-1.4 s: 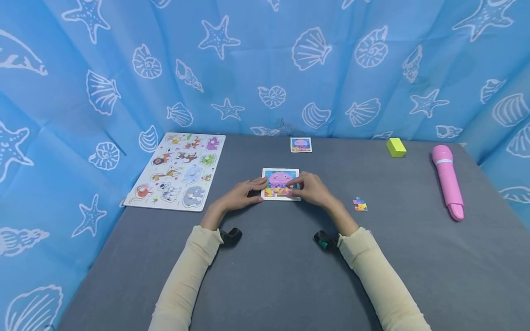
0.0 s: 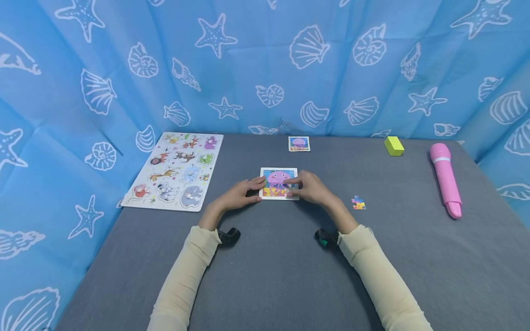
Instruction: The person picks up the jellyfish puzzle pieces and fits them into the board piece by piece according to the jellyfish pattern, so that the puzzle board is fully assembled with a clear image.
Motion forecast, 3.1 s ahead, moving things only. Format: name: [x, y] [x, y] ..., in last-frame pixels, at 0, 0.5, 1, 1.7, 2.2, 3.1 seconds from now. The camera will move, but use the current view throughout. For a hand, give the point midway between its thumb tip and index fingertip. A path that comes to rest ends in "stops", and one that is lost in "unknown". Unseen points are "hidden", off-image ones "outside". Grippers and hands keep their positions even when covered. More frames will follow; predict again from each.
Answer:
colorful jigsaw puzzle piece: [359, 203] [359, 203] [359, 203] [347, 196] [299, 187] [292, 192]
right hand: [291, 189] [349, 189] [366, 203] [356, 197] [308, 188] [295, 189]

